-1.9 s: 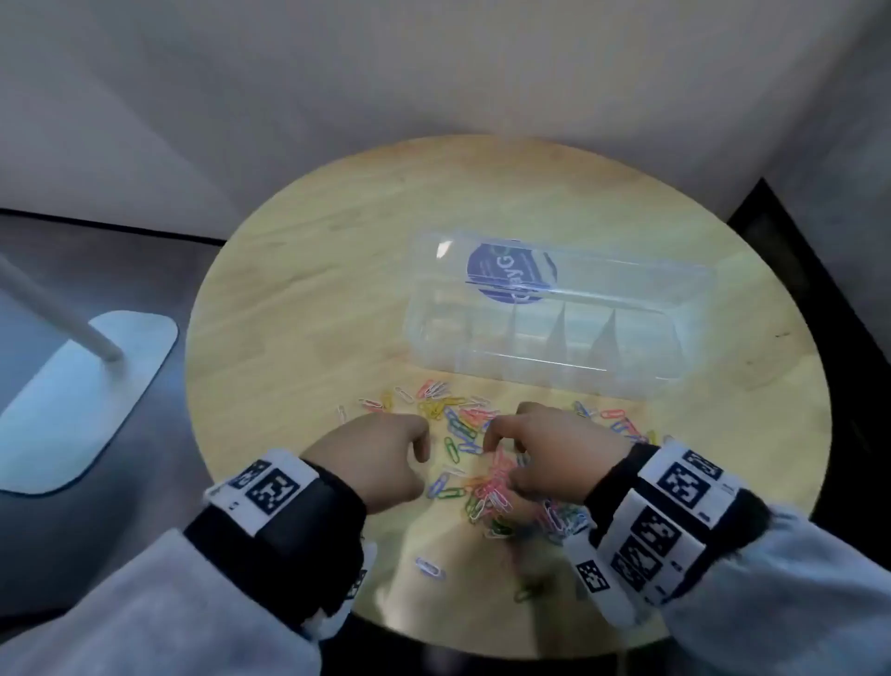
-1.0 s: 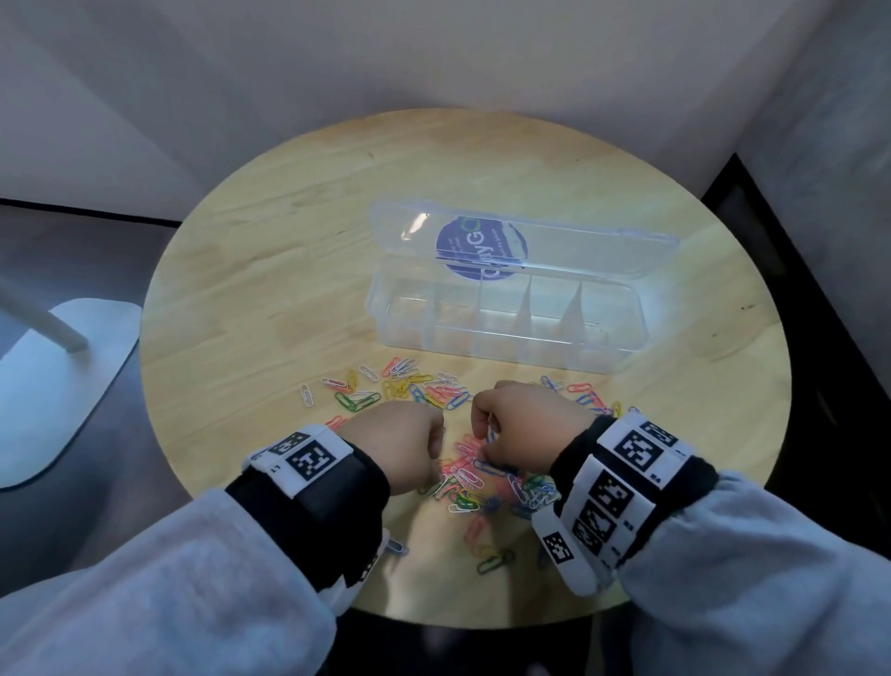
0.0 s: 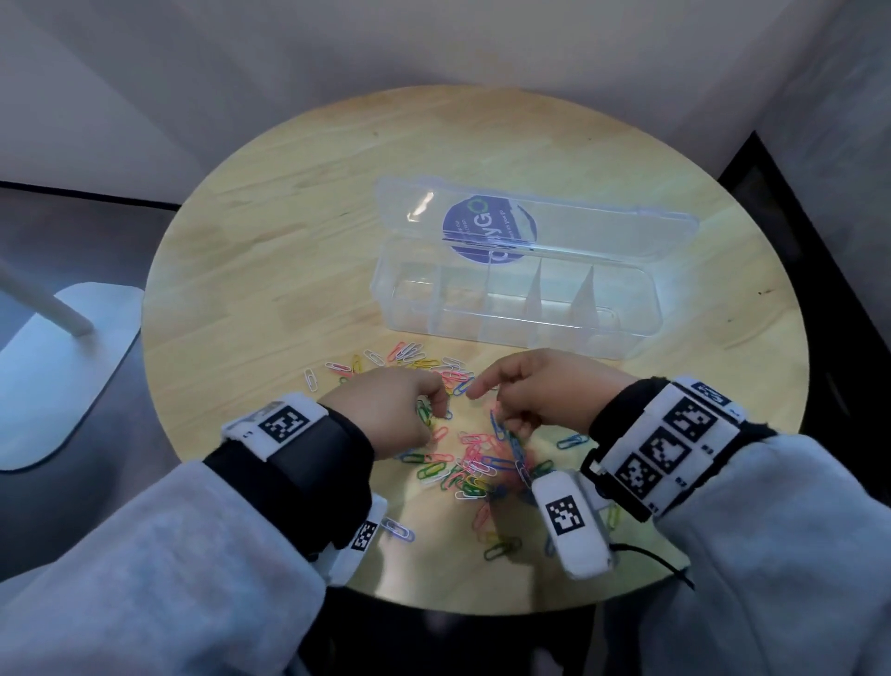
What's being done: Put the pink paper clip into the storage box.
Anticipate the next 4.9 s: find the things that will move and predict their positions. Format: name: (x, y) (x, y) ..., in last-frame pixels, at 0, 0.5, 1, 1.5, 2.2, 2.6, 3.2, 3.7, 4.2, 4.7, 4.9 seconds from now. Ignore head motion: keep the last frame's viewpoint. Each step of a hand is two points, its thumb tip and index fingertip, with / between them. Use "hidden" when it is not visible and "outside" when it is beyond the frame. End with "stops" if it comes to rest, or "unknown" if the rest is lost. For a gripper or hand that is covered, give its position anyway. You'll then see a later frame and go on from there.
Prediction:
left hand: (432, 429)/(445, 411) (444, 435)/(444, 433) (423, 406)/(458, 390) (438, 452)/(444, 441) (445, 451)/(435, 444) (429, 456)/(429, 456) (452, 407)/(451, 397) (477, 405)/(481, 385) (476, 387)/(494, 394) (480, 453)/(456, 444) (477, 450)/(467, 440)
right hand: (504, 408)/(477, 405) (485, 441)/(482, 435) (494, 437)/(487, 439) (540, 396)/(519, 407) (527, 464)/(524, 456) (532, 443)/(545, 434) (528, 376)/(519, 381) (498, 446)/(500, 439) (499, 443)/(513, 442) (542, 434)/(518, 431) (549, 431)/(532, 450)

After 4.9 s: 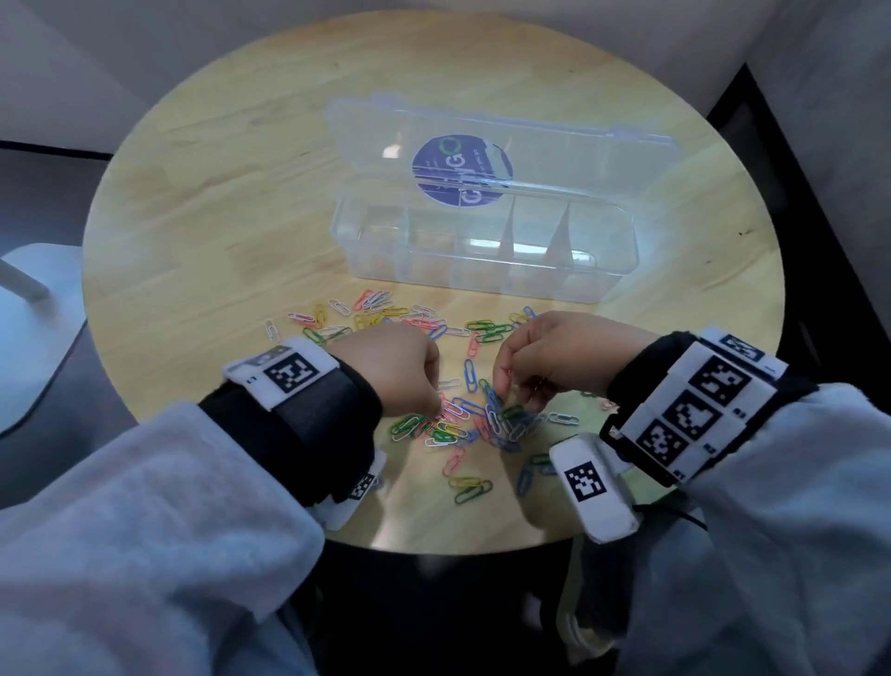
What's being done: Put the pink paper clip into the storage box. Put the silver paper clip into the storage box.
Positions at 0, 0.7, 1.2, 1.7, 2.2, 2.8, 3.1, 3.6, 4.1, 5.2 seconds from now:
bunch of pink paper clips: hidden hidden (396, 311) hidden hidden hidden hidden (427, 308) (314, 227) (362, 232)
bunch of pink paper clips: hidden hidden hidden (503, 372) (508, 365) (515, 356) (518, 351) (571, 313) (480, 245) (377, 233)
left hand: (447, 397)/(437, 388) (415, 350)/(399, 332) (421, 260)/(421, 278) (438, 419)/(431, 406) (428, 424)/(424, 415) (428, 416)/(423, 413) (434, 372)/(417, 352) (439, 291)/(471, 285) (292, 171)/(342, 179) (263, 313)/(288, 296)
right hand: (521, 375)/(501, 394) (475, 417)/(488, 411) (475, 361)/(496, 353) (499, 367)/(482, 380) (459, 463)/(437, 467) (472, 449)/(460, 453) (500, 394)/(509, 385) (567, 295)/(560, 295) (488, 230)/(453, 219) (372, 305)/(350, 277)

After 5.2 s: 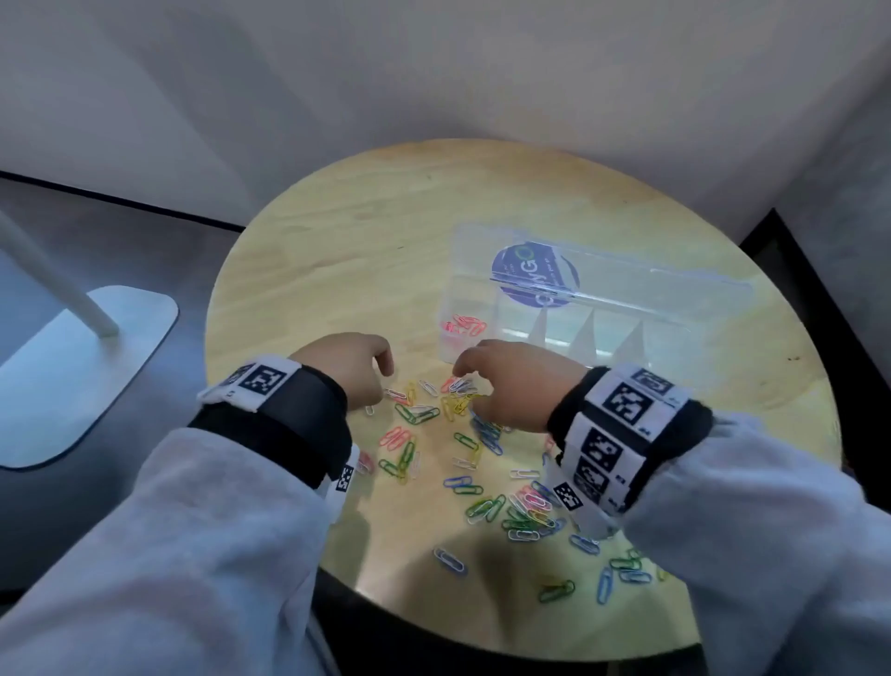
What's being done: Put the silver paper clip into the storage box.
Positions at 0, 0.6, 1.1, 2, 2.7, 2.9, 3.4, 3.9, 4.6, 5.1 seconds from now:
left hand: (369, 387)/(391, 374) (381, 403)/(390, 402) (387, 413)/(378, 410) (349, 394)/(353, 386) (368, 416)/(363, 408) (373, 411)/(365, 389) (410, 420)/(394, 405) (422, 393)/(430, 403) (418, 469)/(406, 457) (427, 461)/(422, 464)
right hand: (473, 393)/(449, 364) (476, 402)/(464, 384) (494, 412)/(488, 416) (477, 410)/(473, 400) (491, 433)/(498, 429) (501, 425)/(501, 414) (521, 427)/(522, 432) (536, 446)/(514, 430) (527, 478)/(526, 465) (523, 489)/(540, 485)

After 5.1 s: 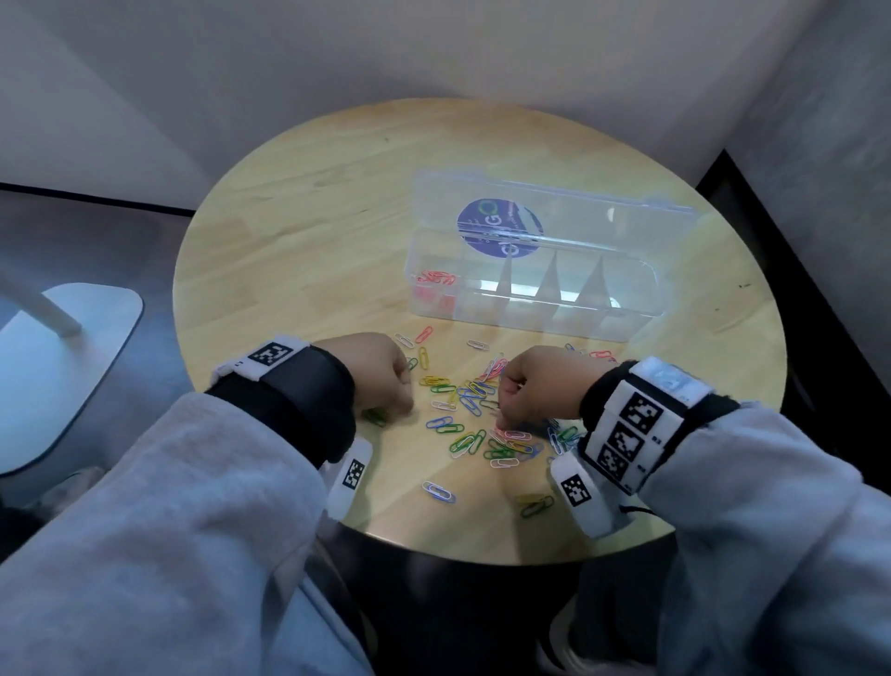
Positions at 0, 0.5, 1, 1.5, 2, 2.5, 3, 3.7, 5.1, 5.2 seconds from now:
bunch of silver paper clips: hidden (307, 329) hidden hidden hidden (406, 365) hidden hidden (450, 359) (454, 351)
bunch of silver paper clips: hidden (484, 378) (487, 400) (499, 400) (512, 399) (551, 397) hidden hidden (551, 398) (556, 403)
left hand: (408, 405)/(402, 406) (331, 314)/(321, 304) (364, 378)/(339, 383) (334, 422)/(347, 410) (394, 395)/(385, 390) (426, 363)/(427, 347) (473, 444)/(475, 426) (456, 436)/(441, 414) (449, 364)/(486, 360) (446, 357)/(474, 362)
right hand: (500, 420)/(515, 413) (474, 379)/(464, 367) (437, 382)/(459, 381) (443, 400)/(439, 395) (483, 392)/(492, 385) (528, 382)/(526, 390) (522, 440)/(515, 426) (528, 418)/(520, 414) (533, 389)/(525, 393) (529, 397)/(528, 395)

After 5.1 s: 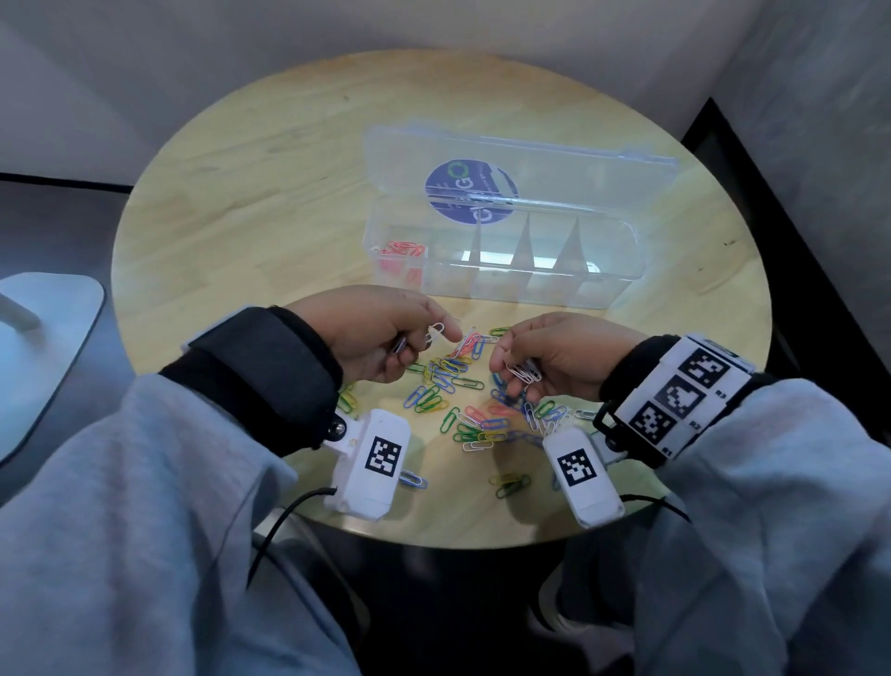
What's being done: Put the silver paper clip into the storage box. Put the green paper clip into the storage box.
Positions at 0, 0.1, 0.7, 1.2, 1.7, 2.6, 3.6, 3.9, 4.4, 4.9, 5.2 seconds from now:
bunch of silver paper clips: (415, 337) (417, 329) hidden hidden hidden hidden hidden (440, 252) stops
bunch of silver paper clips: (525, 374) (530, 378) hidden hidden hidden (539, 351) (470, 275) (450, 253) stops
left hand: (415, 343)/(453, 337) (410, 336)/(437, 340) (450, 399)/(459, 392) (452, 414)/(450, 406) (459, 417)/(458, 401) (461, 390)/(447, 385) (434, 196)/(451, 177) (391, 220)/(403, 204) (329, 354)/(352, 344) (347, 363)/(356, 356) (347, 367)/(359, 365)
right hand: (507, 364)/(497, 369) (503, 373)/(500, 371) (494, 443)/(473, 441) (501, 436)/(492, 442) (497, 446)/(497, 451) (518, 353)/(503, 347) (486, 216)/(462, 206) (490, 280)/(478, 276) (464, 410)/(434, 395) (431, 399)/(426, 390) (437, 406)/(431, 398)

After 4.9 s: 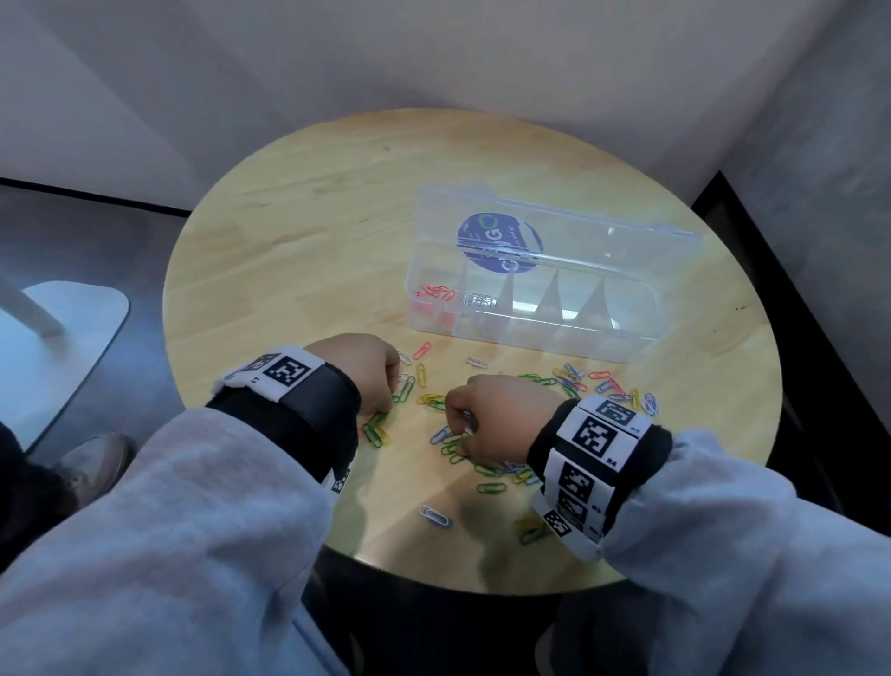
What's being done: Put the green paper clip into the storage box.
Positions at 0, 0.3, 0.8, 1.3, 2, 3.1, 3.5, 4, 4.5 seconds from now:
green paper clip: (463, 457) (460, 459) hidden hidden (530, 420) hidden hidden hidden hidden
left hand: (380, 398)/(391, 392) (381, 401)/(392, 400) (380, 386)/(378, 378) (368, 389)/(371, 393) (382, 432)/(370, 425) (353, 430)/(370, 422) (363, 439)/(377, 433) (377, 441)/(384, 430) (398, 448)/(395, 441)
right hand: (459, 439)/(454, 430) (464, 446)/(459, 438) (466, 449)/(458, 448) (478, 413)/(473, 402) (477, 399)/(504, 402) (520, 433)/(512, 429) (518, 431)/(513, 431) (510, 434)/(500, 427) (508, 439)/(509, 427)

